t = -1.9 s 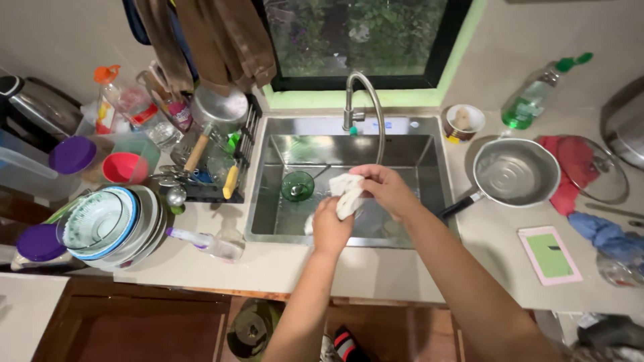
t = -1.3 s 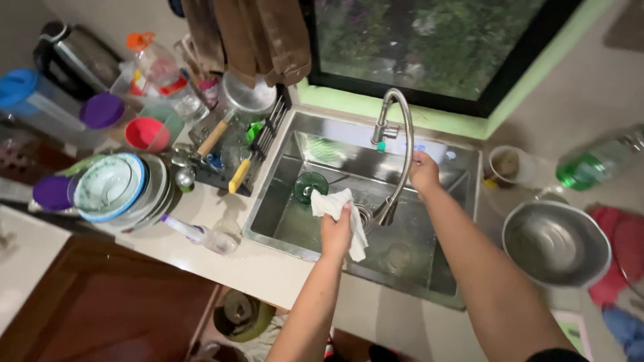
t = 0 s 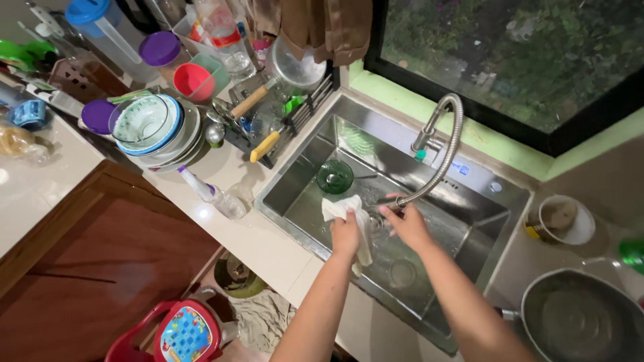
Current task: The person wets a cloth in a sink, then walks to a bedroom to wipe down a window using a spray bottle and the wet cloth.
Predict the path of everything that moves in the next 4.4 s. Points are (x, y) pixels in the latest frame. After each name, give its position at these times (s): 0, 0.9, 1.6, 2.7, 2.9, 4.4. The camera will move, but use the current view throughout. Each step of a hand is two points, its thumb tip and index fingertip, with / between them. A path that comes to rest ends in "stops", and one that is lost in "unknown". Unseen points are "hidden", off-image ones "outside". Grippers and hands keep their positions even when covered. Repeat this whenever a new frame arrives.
white cloth: (348, 217) (355, 200) (353, 204) (362, 221) (364, 222) (364, 213)
left hand: (349, 208)/(346, 217) (348, 196)/(355, 199) (353, 199)/(357, 209) (362, 202)/(373, 214) (360, 202)/(372, 219) (372, 207)/(374, 215)
right hand: (381, 210)/(387, 198) (364, 222)/(369, 209) (366, 214)/(368, 207) (367, 198)/(358, 196) (365, 201)/(360, 196) (365, 197)/(359, 203)

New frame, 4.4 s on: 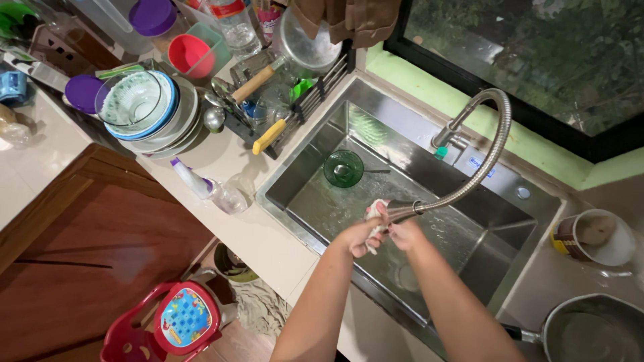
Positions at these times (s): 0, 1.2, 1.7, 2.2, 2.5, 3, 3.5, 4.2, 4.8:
white cloth: (376, 221) (445, 258) (455, 258) (451, 257) (463, 253) (471, 256) (463, 257) (467, 244) (466, 210)
flexible steel faucet: (496, 144) (496, 144) (496, 144) (496, 144) (496, 144) (496, 144) (496, 144) (496, 144) (482, 151)
left hand: (385, 215)/(388, 224) (457, 253)/(446, 248) (451, 269)/(445, 255) (451, 262)/(441, 255) (466, 272)/(465, 250) (476, 269)/(473, 269) (456, 259)/(450, 252) (473, 252)/(460, 245) (471, 229)/(446, 214)
right hand: (379, 205)/(371, 209) (460, 217)/(456, 238) (487, 218)/(467, 224) (477, 211)/(481, 237) (480, 205)/(484, 227) (485, 212)/(473, 223) (473, 220)/(478, 230) (466, 205)/(474, 215) (481, 142)/(467, 155)

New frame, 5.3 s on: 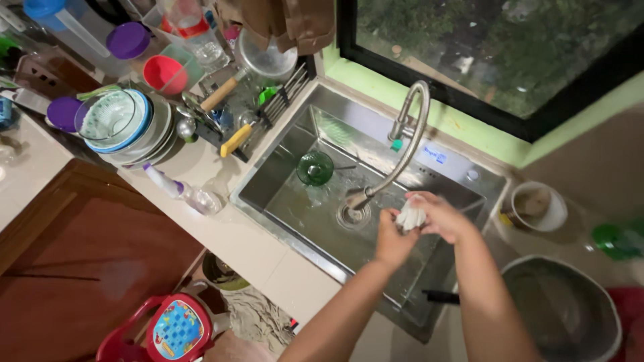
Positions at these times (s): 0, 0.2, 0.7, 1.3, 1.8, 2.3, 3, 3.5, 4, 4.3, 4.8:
white cloth: (411, 216) (393, 237) (193, 275) outside outside outside hidden hidden hidden hidden hidden
clear spray bottle with white and purple nozzle: (190, 194) (190, 194) (190, 194) (130, 244) outside outside outside hidden outside outside outside
left hand: (415, 226)/(396, 211) (399, 256)/(380, 238) (195, 279)/(194, 269) outside outside outside unknown
right hand: (413, 201)/(407, 198) (397, 227)/(394, 219) (210, 238)/(209, 229) (65, 256)/(69, 231) outside outside unknown

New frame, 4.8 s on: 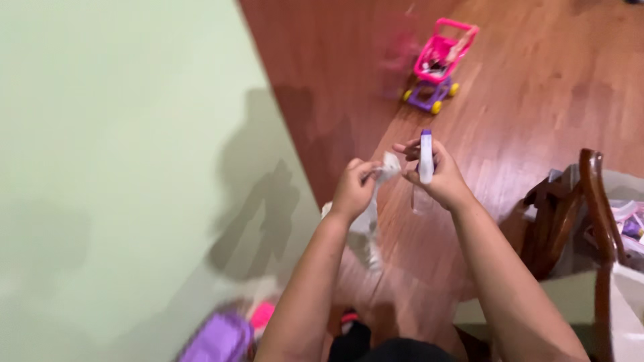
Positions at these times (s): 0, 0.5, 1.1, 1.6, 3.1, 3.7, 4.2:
white cloth: (370, 209) (493, 35) outside outside outside outside outside
clear spray bottle with white and purple nozzle: (425, 169) (524, 19) outside outside outside outside outside
left hand: (375, 169)/(378, 160) (500, 15)/(503, 13) outside outside outside outside outside
right hand: (405, 174)/(410, 146) (503, 29)/(519, 7) outside outside outside outside outside

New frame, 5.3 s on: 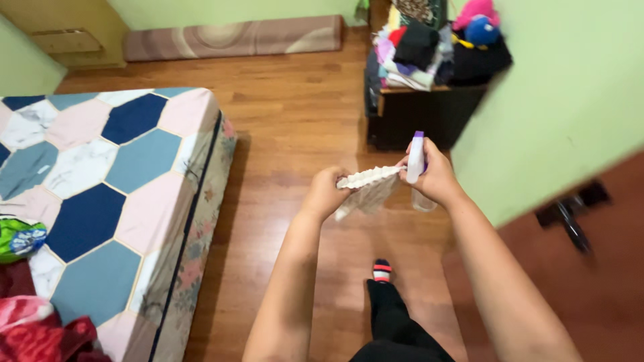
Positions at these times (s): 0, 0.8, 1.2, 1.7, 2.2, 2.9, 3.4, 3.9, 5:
white cloth: (367, 187) outside outside outside outside outside outside outside outside
clear spray bottle with white and purple nozzle: (420, 172) outside outside outside outside outside outside outside outside
left hand: (356, 187)/(348, 176) outside outside outside outside outside outside outside outside
right hand: (398, 172)/(408, 153) outside outside outside outside outside outside outside outside

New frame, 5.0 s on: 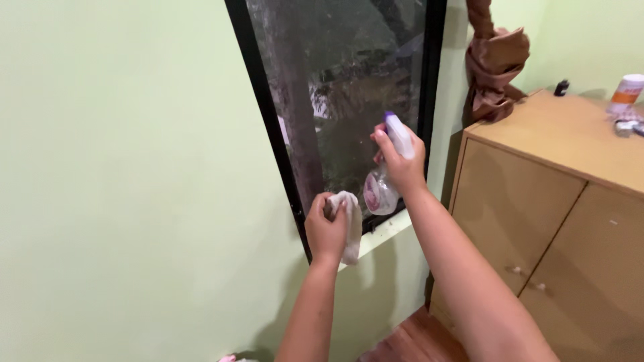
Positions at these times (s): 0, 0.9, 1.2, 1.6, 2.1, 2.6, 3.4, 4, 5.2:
white cloth: (347, 223) (392, 203) (451, 199) (589, 188) (607, 156) (536, 175) (322, 98) (321, 119) (346, 51)
clear spray bottle with white and purple nozzle: (387, 169) (441, 149) (512, 152) outside outside outside hidden hidden hidden
left hand: (344, 206)/(335, 203) (388, 173)/(380, 166) (447, 168)/(441, 157) (584, 158)/(579, 142) (608, 133)/(601, 125) (540, 148)/(530, 140) (292, 112)/(289, 92) (282, 102)/(275, 76) (269, 104)/(260, 70)
right hand: (380, 133)/(378, 130) (419, 89)/(419, 101) (499, 106)/(524, 96) outside outside (554, 148)/(561, 126) (313, 118)/(314, 104) (303, 132)/(311, 107) (329, 49)/(349, 23)

